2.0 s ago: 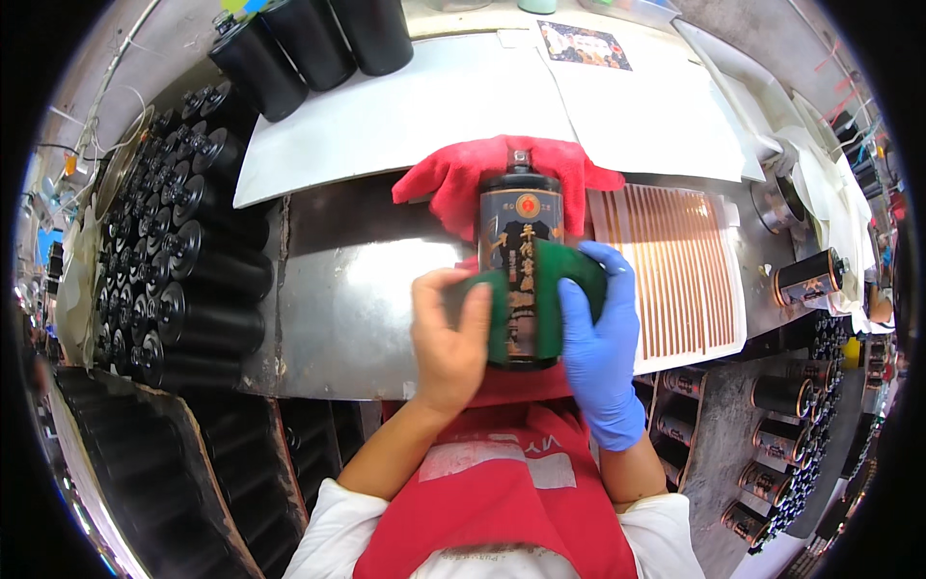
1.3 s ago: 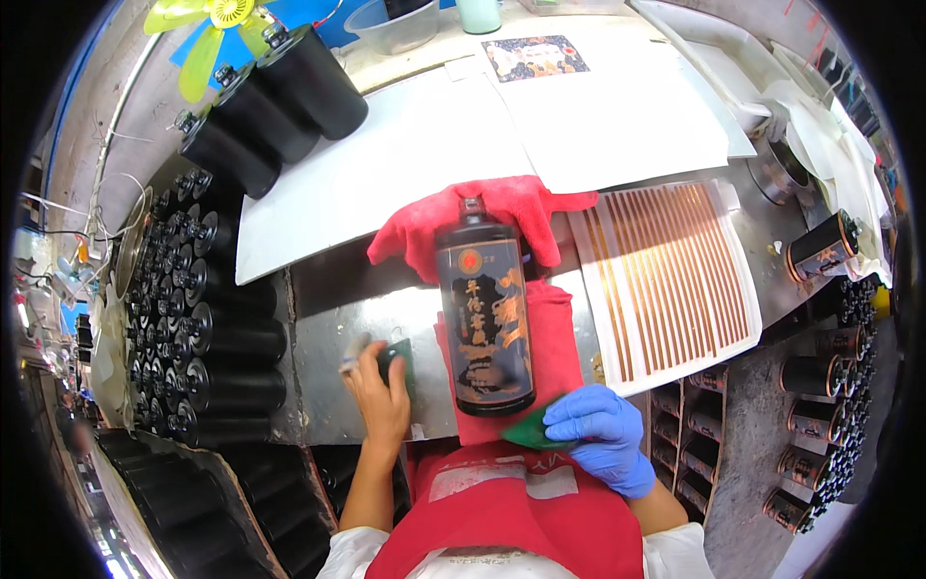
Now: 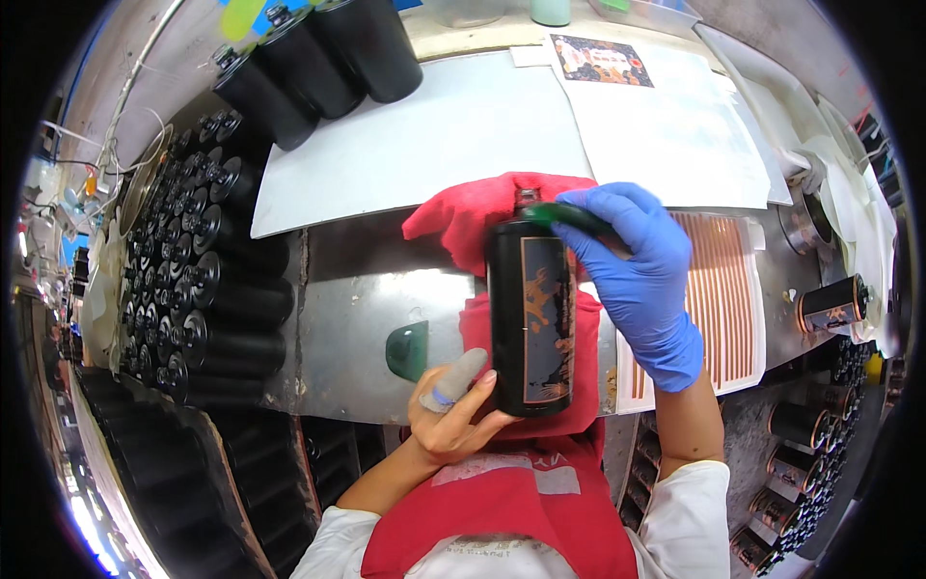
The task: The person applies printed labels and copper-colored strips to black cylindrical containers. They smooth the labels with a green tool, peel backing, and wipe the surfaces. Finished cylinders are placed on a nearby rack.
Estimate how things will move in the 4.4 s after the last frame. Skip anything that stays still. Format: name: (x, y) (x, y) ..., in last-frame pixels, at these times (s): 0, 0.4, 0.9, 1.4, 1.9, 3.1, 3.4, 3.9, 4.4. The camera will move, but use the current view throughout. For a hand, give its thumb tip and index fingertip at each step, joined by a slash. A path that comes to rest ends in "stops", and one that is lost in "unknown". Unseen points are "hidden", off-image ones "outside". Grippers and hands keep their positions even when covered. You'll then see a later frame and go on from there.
black bottle with printed label: (531, 311) (528, 303) (532, 310) (522, 306) (524, 312) (496, 313) (503, 312) (514, 314) (523, 310)
green scraper: (561, 219) (520, 357) (561, 330) (535, 414) (529, 447) (749, 359) (760, 345) (760, 334) (803, 351)
copper strip: hidden hidden hidden hidden hidden (740, 310) (745, 311) (746, 289) (765, 308)
left hand: (508, 406)/(485, 375) (513, 413)/(487, 376) (517, 408)/(483, 378) (486, 399)/(496, 393) (526, 413)/(474, 335) (497, 404)/(444, 317) (505, 404)/(454, 318) (513, 393)/(465, 309) (522, 405)/(462, 320)
right hand: (564, 260)/(561, 232) (532, 399)/(515, 364) (564, 340)/(562, 315) (542, 431)/(538, 402) (547, 459)/(534, 437) (751, 318)/(755, 329) (753, 310)/(757, 312) (753, 301)/(756, 301) (779, 300)/(772, 302)

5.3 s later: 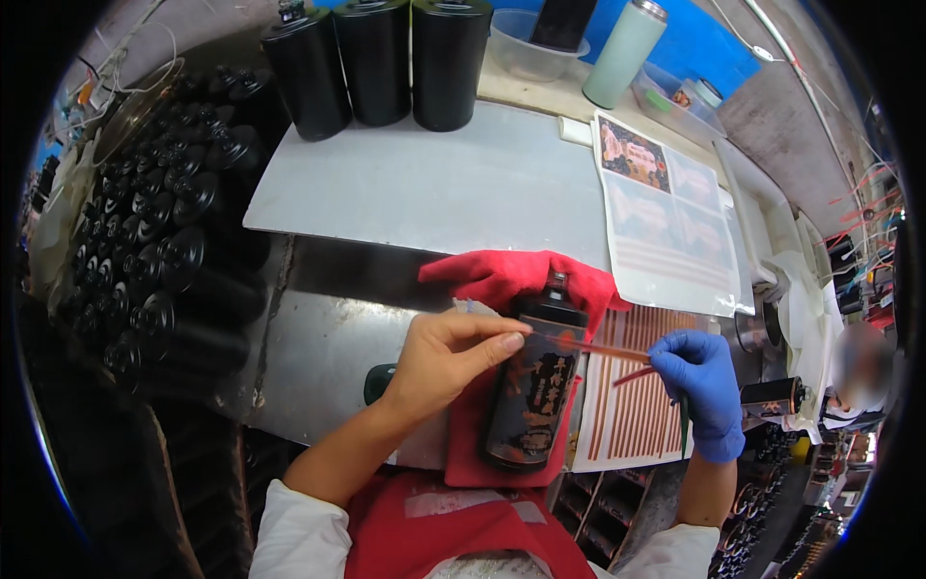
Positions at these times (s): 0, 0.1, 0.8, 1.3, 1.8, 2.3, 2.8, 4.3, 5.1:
black bottle with printed label: (535, 385) (535, 385) (535, 385) (535, 385) (535, 385) (535, 385) (517, 371) (517, 384) (520, 385)
green scraper: (683, 420) (683, 410) (682, 394) (677, 388) (682, 388) (672, 381) (667, 384) (636, 383) (621, 399)
copper strip: (593, 347) (584, 332) (585, 327) (582, 328) (587, 330) (585, 317) (570, 318) (552, 321) (539, 323)
left hand: (518, 343)/(523, 337) (515, 325)/(521, 320) (516, 312)/(512, 304) (517, 299)/(502, 309) (521, 306)/(503, 310) (521, 300)/(510, 306) (511, 460)/(536, 415) (523, 476)/(535, 425) (509, 464)/(489, 368)
right hand: (653, 358)/(652, 359) (652, 342)/(651, 343) (652, 335)/(652, 340) (650, 336)/(648, 341) (653, 335)/(653, 340) (647, 329)/(649, 344) (634, 334)/(629, 340) (604, 331)/(598, 331) (587, 343)/(588, 346)

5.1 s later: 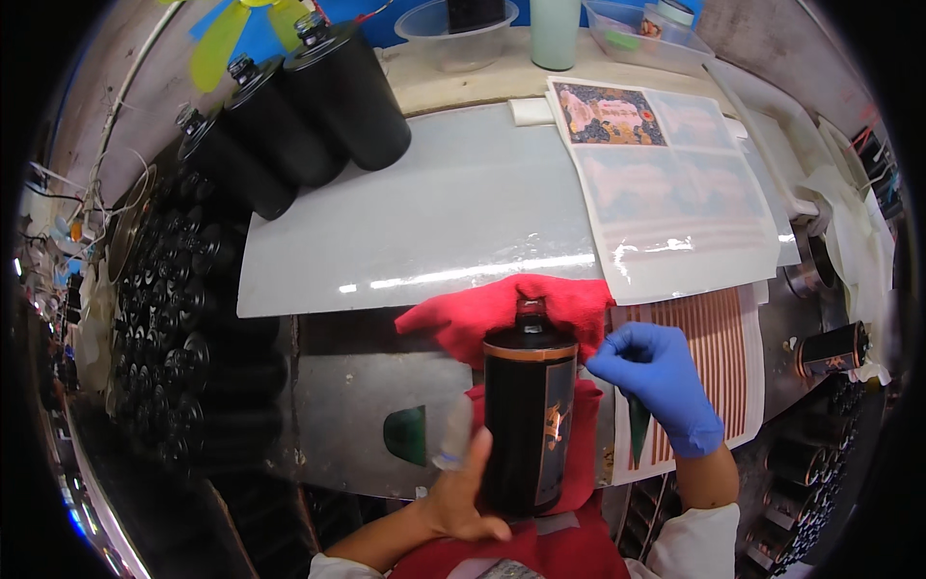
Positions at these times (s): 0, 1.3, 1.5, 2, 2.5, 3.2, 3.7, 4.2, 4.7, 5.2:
green scraper: (638, 424) (596, 362) (614, 360) (608, 366) (604, 359) (608, 362) (640, 399) (742, 442) (758, 379) (763, 418)
copper strip: (531, 352) (531, 344) (538, 341) (531, 341) (530, 343) (535, 343) (530, 351) (534, 346) (532, 342) (538, 330)
copper strip: hidden hidden hidden hidden hidden hidden hidden hidden (748, 315) (732, 379)
left hand: (519, 503)/(476, 415) (553, 498)/(519, 433) (530, 507)/(483, 431) (527, 513)/(487, 444) (526, 522)/(483, 443) (535, 503)/(503, 438) (529, 519)/(476, 407) (533, 495)/(490, 424) (534, 490)/(485, 417) (532, 481)/(491, 419)
right hand: (589, 366)/(595, 366) (602, 350)/(619, 312) (615, 349)/(634, 314) (612, 353)/(628, 319) (604, 349)/(622, 312) (609, 350)/(626, 318) (663, 382)/(663, 361) (751, 396)/(763, 392) (757, 342)/(759, 343) (747, 377)/(743, 379)

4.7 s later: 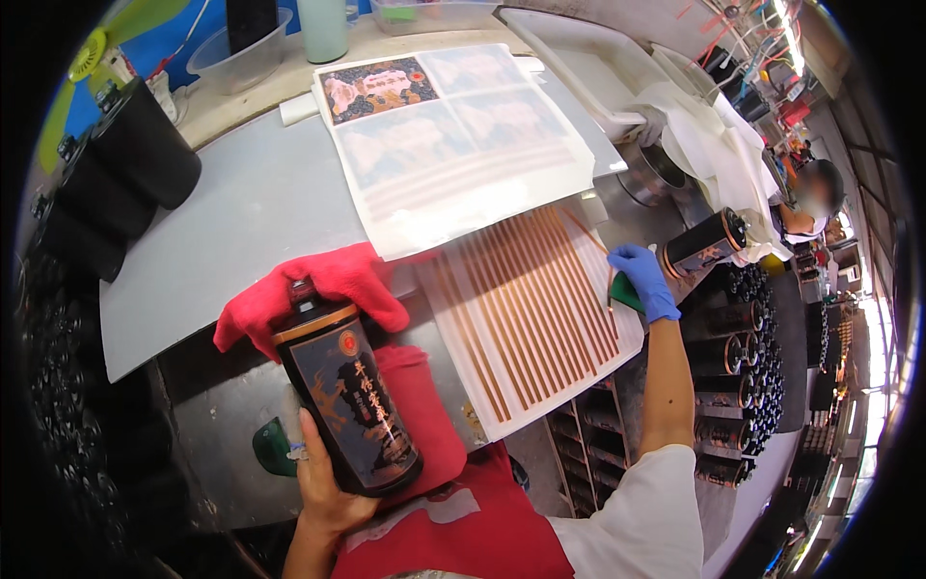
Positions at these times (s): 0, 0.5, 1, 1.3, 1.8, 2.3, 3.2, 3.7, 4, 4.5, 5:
green scraper: (624, 292) (631, 326) outside (540, 516) (535, 472) (530, 467) (523, 447) (510, 466) (495, 475) (483, 487) (482, 485)
copper strip: (590, 236) (577, 300) (462, 558) (425, 507) (423, 466) (417, 468) (441, 445) (410, 472) (393, 484) stops
left hand: (398, 469)/(302, 408) (395, 461)/(316, 409) (428, 575)/(440, 516) (379, 524)/(375, 525) (373, 486)/(368, 486) (371, 487)/(345, 471) (427, 481)/(394, 438) (414, 478)/(336, 432) (400, 483)/(309, 421) (406, 479)/(327, 424) (401, 480)/(315, 421)
right hand: (608, 258)/(613, 259) (592, 292)/(591, 296) (490, 554)/(478, 538) (479, 489)/(482, 478) (477, 445)/(479, 437) (473, 440)/(474, 433) (468, 429)/(467, 423) (447, 448)/(449, 444) (433, 457)/(432, 452) (423, 467)/(422, 461) (422, 462)/(425, 456)

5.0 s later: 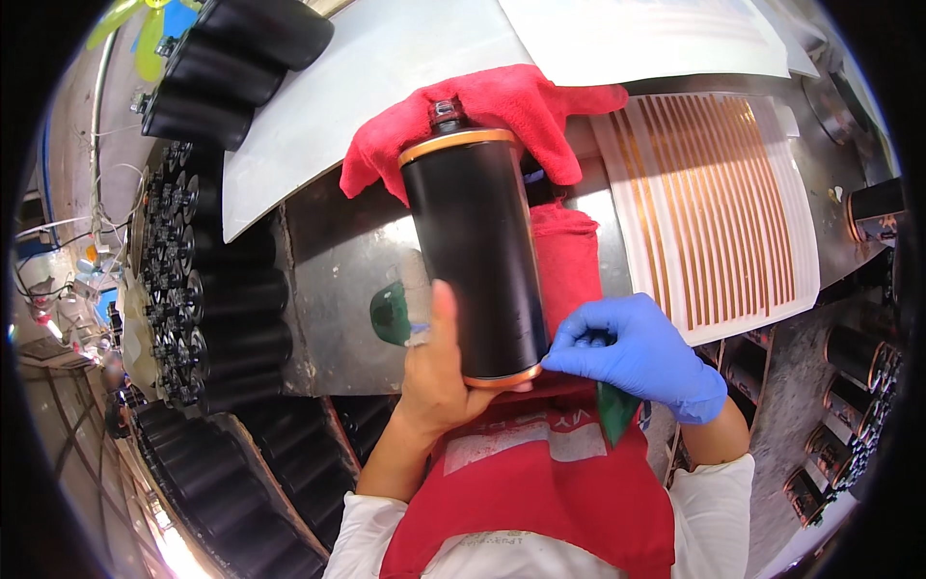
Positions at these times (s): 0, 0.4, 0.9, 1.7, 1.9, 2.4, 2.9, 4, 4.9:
black bottle with printed label: (473, 253) (478, 254) (485, 254) hidden hidden hidden (504, 241) (475, 250) (474, 247)
green scraper: (615, 411) (619, 407) (624, 396) (605, 383) (623, 414) (625, 446) (665, 425) (575, 372) (554, 380)
copper strip: (456, 140) (460, 138) (464, 140) hidden hidden hidden (471, 129) (456, 137) (461, 135)
copper strip: (506, 379) (519, 376) (512, 377) hidden hidden hidden (532, 347) (499, 363) (493, 366)
left hand: (525, 377)/(439, 279) (496, 384)/(428, 271) (526, 374)/(436, 264) (553, 320)/(491, 220) (571, 319)/(525, 207) (525, 303)/(461, 203) (554, 359)/(504, 260) (489, 352)/(427, 269) (505, 352)/(464, 269)
right hand: (557, 360)/(562, 354) (556, 355)/(562, 351) (577, 325)/(579, 330) (591, 394)/(627, 343) (582, 419)/(635, 384) (611, 460)/(655, 426) (655, 421)/(686, 392) (578, 363)/(598, 328) (562, 371)/(580, 335)

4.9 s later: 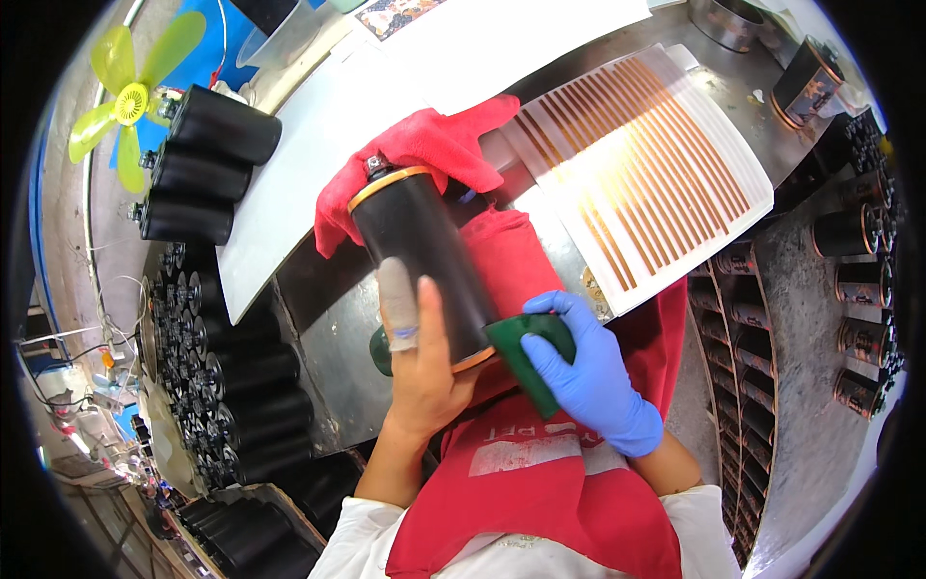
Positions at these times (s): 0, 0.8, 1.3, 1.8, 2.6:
black bottle with printed label: (424, 263) (422, 263) (429, 261) (443, 270) (855, 350)
green scraper: (527, 353) (522, 357) (574, 307) (466, 134) (870, 398)
copper strip: (388, 181) (386, 177) (393, 183) (405, 196) (872, 343)
copper strip: (472, 359) (461, 358) (471, 357) (487, 363) (803, 373)
left hand: (484, 348)/(418, 281) (484, 354)/(389, 293) (495, 356)/(379, 279) (492, 344)/(383, 283) (548, 337)/(539, 278)
right hand: (530, 342)/(536, 307) (531, 344)/(542, 306) (574, 281)/(580, 258) (402, 142)/(418, 140) unknown

